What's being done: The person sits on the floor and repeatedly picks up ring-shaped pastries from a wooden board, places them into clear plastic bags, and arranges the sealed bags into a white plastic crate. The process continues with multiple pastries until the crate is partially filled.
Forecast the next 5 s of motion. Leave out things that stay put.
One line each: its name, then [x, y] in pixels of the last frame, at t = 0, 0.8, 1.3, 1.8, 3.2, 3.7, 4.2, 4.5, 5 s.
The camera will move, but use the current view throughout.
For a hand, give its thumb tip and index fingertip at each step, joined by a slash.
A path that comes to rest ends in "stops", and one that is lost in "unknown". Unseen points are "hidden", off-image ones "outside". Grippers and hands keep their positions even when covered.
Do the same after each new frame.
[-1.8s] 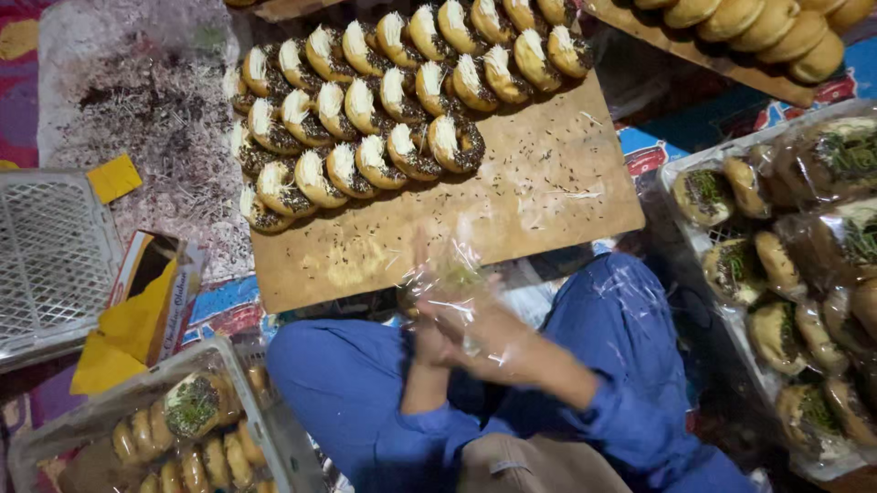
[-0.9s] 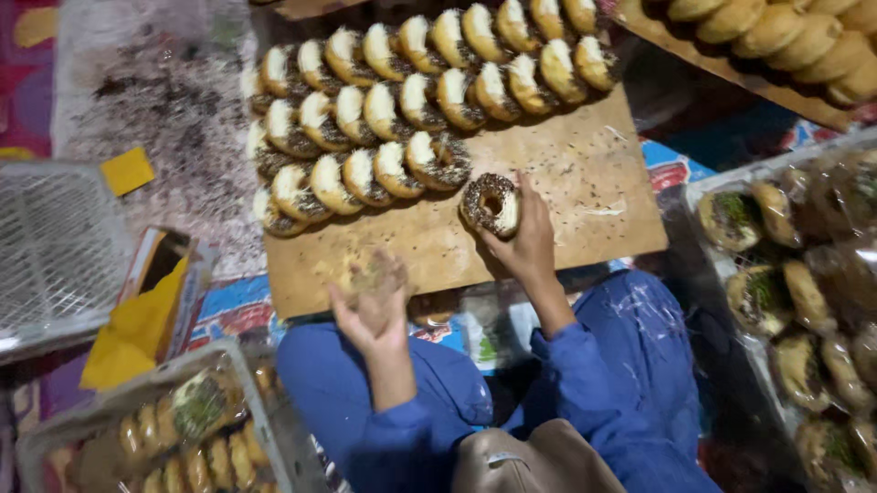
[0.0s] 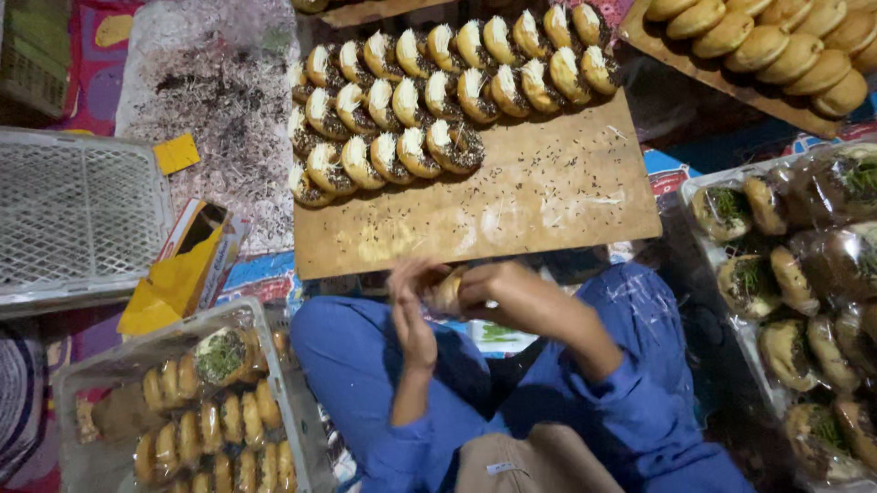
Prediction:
ring pastry with sprinkles and cheese: [447, 290] [507, 337] [484, 311] [431, 321] hidden [433, 293] stops
ring pastry with sprinkles and cheese: [455, 145] [455, 145] [455, 145] [455, 145] [455, 145] [469, 153] [499, 159] [440, 268] [389, 261]
clear plastic bag with green logo: [438, 293] [503, 347] [505, 299] [433, 330] hidden [433, 293] stops
clear plastic bag with green logo: hidden hidden hidden hidden [487, 280] [359, 272] [372, 246] [384, 253] [375, 260]
left hand: [423, 280]/[428, 265] [492, 344]/[483, 327] [487, 353]/[482, 336] [399, 284]/[398, 289] [441, 297]/[443, 258] [335, 262]/[342, 259] [329, 249]/[349, 235] [346, 256]/[360, 238] [388, 276]/[407, 230]
right hand: [472, 311]/[469, 301] [508, 362]/[499, 336] [516, 346]/[514, 331] [464, 307]/[466, 294] [471, 346]/[460, 284] [466, 185]/[493, 119] [487, 178]/[519, 152] [455, 303]/[467, 260] [429, 300]/[427, 245]

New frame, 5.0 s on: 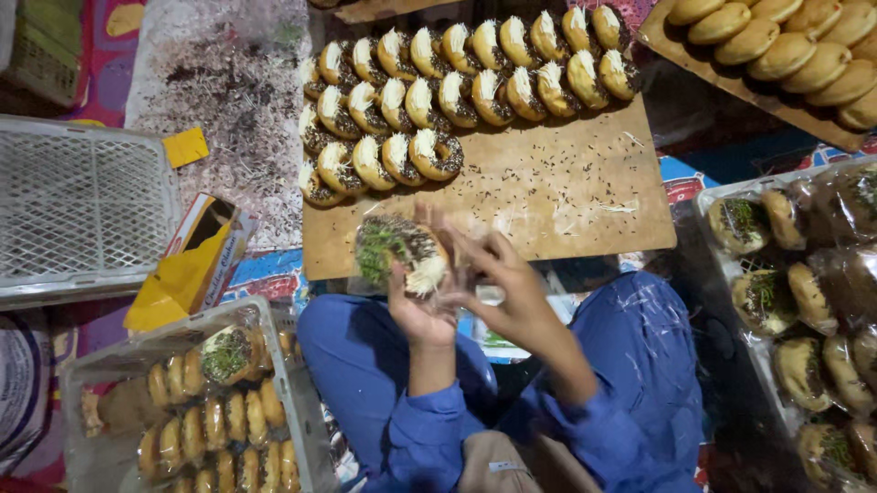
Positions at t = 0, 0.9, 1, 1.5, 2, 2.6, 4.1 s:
ring pastry with sprinkles and cheese: [404, 256] [523, 313] [521, 312] [460, 384] [408, 343] [435, 293] [435, 293]
ring pastry with sprinkles and cheese: [436, 153] [436, 153] [436, 153] [436, 153] [436, 153] [436, 153] [449, 272]
clear plastic bag with green logo: [392, 255] [524, 311] [522, 309] [463, 384] [411, 347] [435, 293] [435, 293]
clear plastic bag with green logo: hidden hidden hidden [505, 323] [505, 323] [497, 314] [400, 257]
left hand: [402, 272]/[422, 226] [512, 355]/[507, 341] [519, 362]/[512, 349] [426, 331]/[423, 335] [385, 352]/[384, 359] [512, 311]/[497, 297] [362, 259]/[389, 220]
right hand: [445, 297]/[444, 241] [558, 330]/[537, 314] [538, 356]/[533, 337] [557, 342]/[553, 296] [448, 351]/[465, 356] [528, 337]/[523, 327] [456, 300]/[475, 244]

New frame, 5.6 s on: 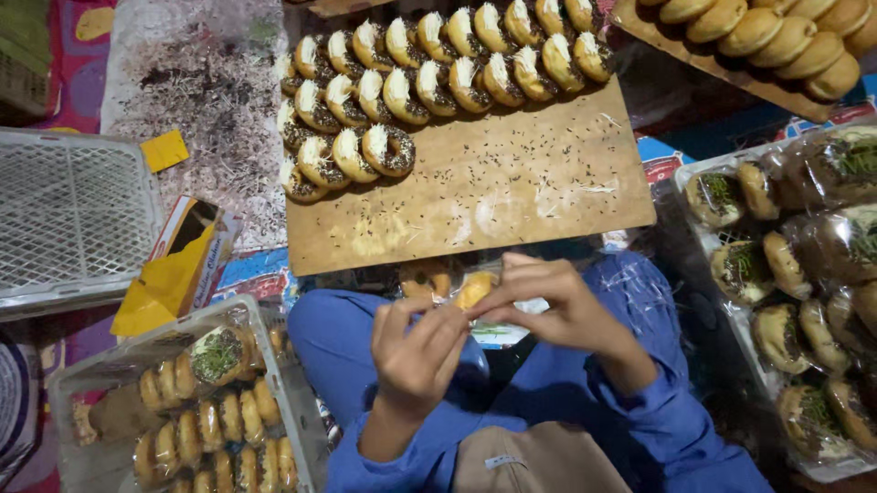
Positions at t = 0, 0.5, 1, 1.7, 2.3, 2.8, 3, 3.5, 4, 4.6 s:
ring pastry with sprinkles and cheese: [476, 292] [453, 375] [442, 366] [428, 356] [377, 382] [372, 333] [386, 323] [432, 300] [178, 414] [175, 377]
clear plastic bag with green logo: [480, 294] [456, 370] [476, 346] [435, 357] [381, 385] [373, 338] [387, 326] [432, 300] [178, 414] [175, 377]
left hand: [465, 326]/[459, 310] [451, 345]/[448, 334] [468, 356]/[461, 346] [395, 321]/[397, 317] [339, 381]/[338, 380] [337, 350]/[337, 356] [368, 341]/[363, 344] [418, 311]/[405, 299] [206, 395]/[167, 400] [161, 394]/[110, 432]
right hand: [499, 317]/[487, 297] [609, 230]/[606, 217] [484, 353]/[468, 334] [585, 296]/[571, 264] [409, 372]/[401, 356] [402, 338]/[405, 347] [416, 336]/[424, 328] [422, 304]/[440, 288] [342, 417]/[300, 401] [410, 291]/[424, 289]

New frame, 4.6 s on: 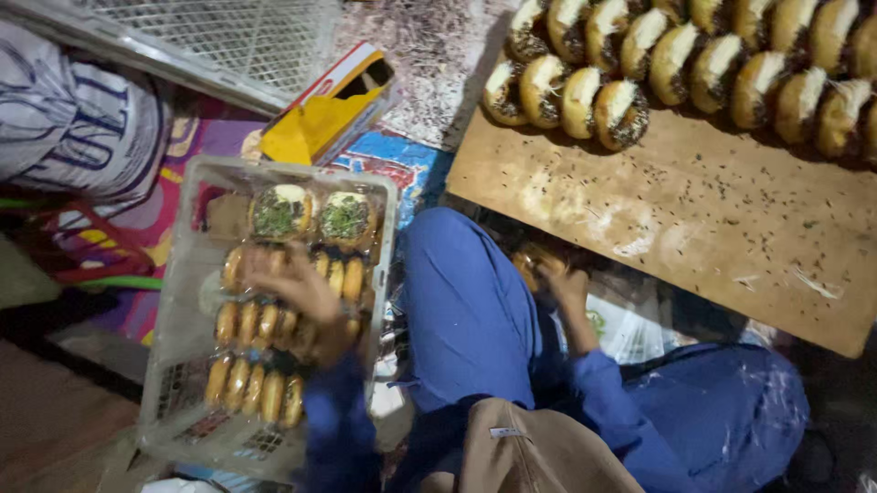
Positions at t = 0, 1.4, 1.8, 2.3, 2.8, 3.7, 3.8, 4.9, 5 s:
ring pastry with sprinkles and cheese: [540, 266] [219, 224] [236, 211] [255, 214] stops
ring pastry with sprinkles and cheese: [621, 115] [621, 115] [621, 115] [621, 115] [621, 115] [621, 115] [637, 126] [604, 263] [594, 246]
clear plastic bag with green logo: [540, 266] [219, 224] [236, 211] [255, 214] stops
clear plastic bag with green logo: [593, 330] [593, 330] [593, 330] [593, 330] [593, 328] [544, 258] [484, 243] [602, 251] [596, 242]
left hand: [292, 240]/[240, 250] [199, 228]/[178, 232] [194, 222]/[169, 232] [229, 226]/[198, 236] [301, 246]/[266, 244] [537, 218]/[539, 213] [484, 211]/[482, 207] [585, 259]/[598, 209] [579, 245]/[601, 202]
right hand: [535, 261]/[545, 264] [601, 390]/[598, 368] [576, 387]/[573, 366] [634, 364]/[636, 345] [627, 316]/[627, 315] [579, 322]/[562, 277] [622, 146]/[690, 129] [613, 312]/[673, 253] [630, 312]/[688, 239]

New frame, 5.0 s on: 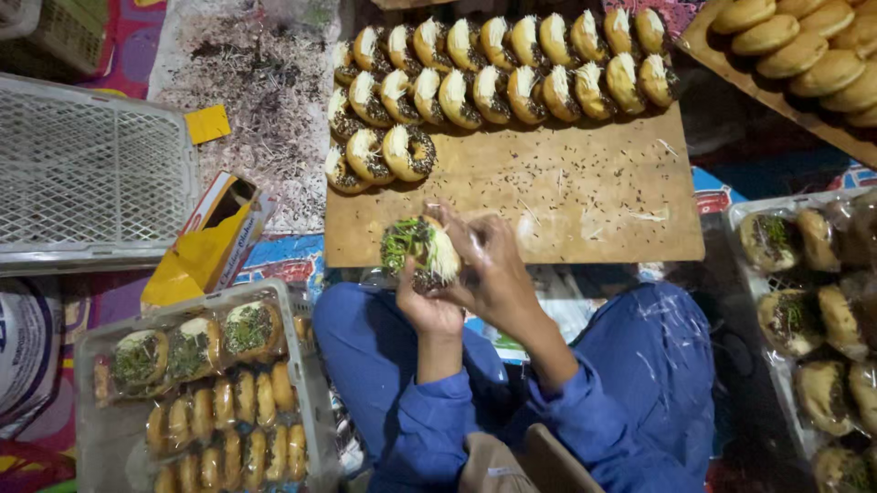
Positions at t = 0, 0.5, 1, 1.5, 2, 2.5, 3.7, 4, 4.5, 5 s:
ring pastry with sprinkles and cheese: [419, 253] [506, 371] [507, 326] [415, 318] [382, 301] [445, 289] [438, 286] stops
ring pastry with sprinkles and cheese: [408, 152] [408, 152] [408, 152] [408, 152] [408, 152] [408, 152] [408, 152] [408, 152] [454, 179] [445, 251]
clear plastic bag with green logo: [412, 251] [509, 373] [525, 322] [418, 319] [385, 304] [445, 288] [438, 286] stops
clear plastic bag with green logo: hidden hidden hidden [514, 314] [514, 314] [506, 314] [505, 304] [422, 286] [314, 275] [359, 245]
left hand: [403, 258]/[408, 219] [500, 311]/[498, 301] [505, 375]/[508, 352] [376, 309]/[378, 311] [361, 326]/[362, 332] [436, 270]/[430, 268] [500, 312]/[503, 301] [378, 299]/[393, 263] [263, 270]/[299, 244] [309, 259]/[339, 217]
right hand: [454, 292]/[454, 221] [519, 338]/[508, 312] [534, 366]/[523, 366] [452, 308]/[456, 311] [417, 318]/[432, 328] [466, 272]/[462, 246] [509, 311]/[489, 287] [424, 363]/[401, 300] [469, 195]/[472, 121] [443, 271]/[458, 220]

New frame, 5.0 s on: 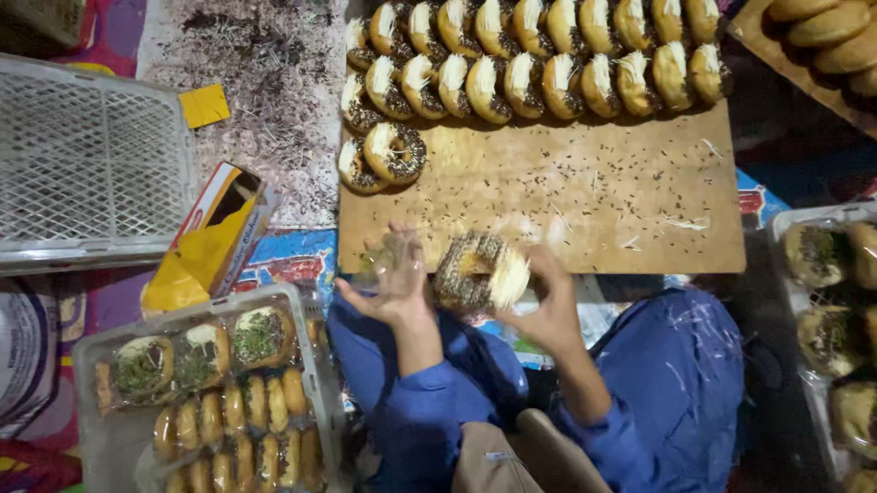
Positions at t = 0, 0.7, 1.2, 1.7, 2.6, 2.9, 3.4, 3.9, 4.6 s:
ring pastry with sprinkles and cheese: [481, 274] [493, 324] [581, 397] [516, 434] [462, 289] stops
ring pastry with sprinkles and cheese: [393, 152] [393, 152] [393, 152] [393, 152] [393, 152] [393, 152] [393, 152] [427, 178] [476, 219]
clear plastic bag with green logo: [388, 264] [485, 331] [595, 403] [523, 441] [463, 289] stops
clear plastic bag with green logo: hidden hidden hidden [576, 373] [538, 324] [536, 329] [537, 328] [330, 306] [372, 270]
left hand: [333, 277]/[365, 231] [445, 341]/[451, 277] [574, 441]/[575, 429] [496, 371]/[497, 369] [446, 288]/[441, 283] [511, 323]/[500, 310] [505, 347]/[469, 299] [288, 317]/[308, 297] [324, 284]/[366, 240]
right hand: [483, 302]/[500, 245] [545, 319]/[552, 303] [609, 441]/[605, 415] [650, 361]/[650, 337] [533, 308]/[535, 304] [532, 317]/[538, 306] [503, 349]/[517, 289] [429, 205]/[453, 129] [486, 240]/[505, 208]

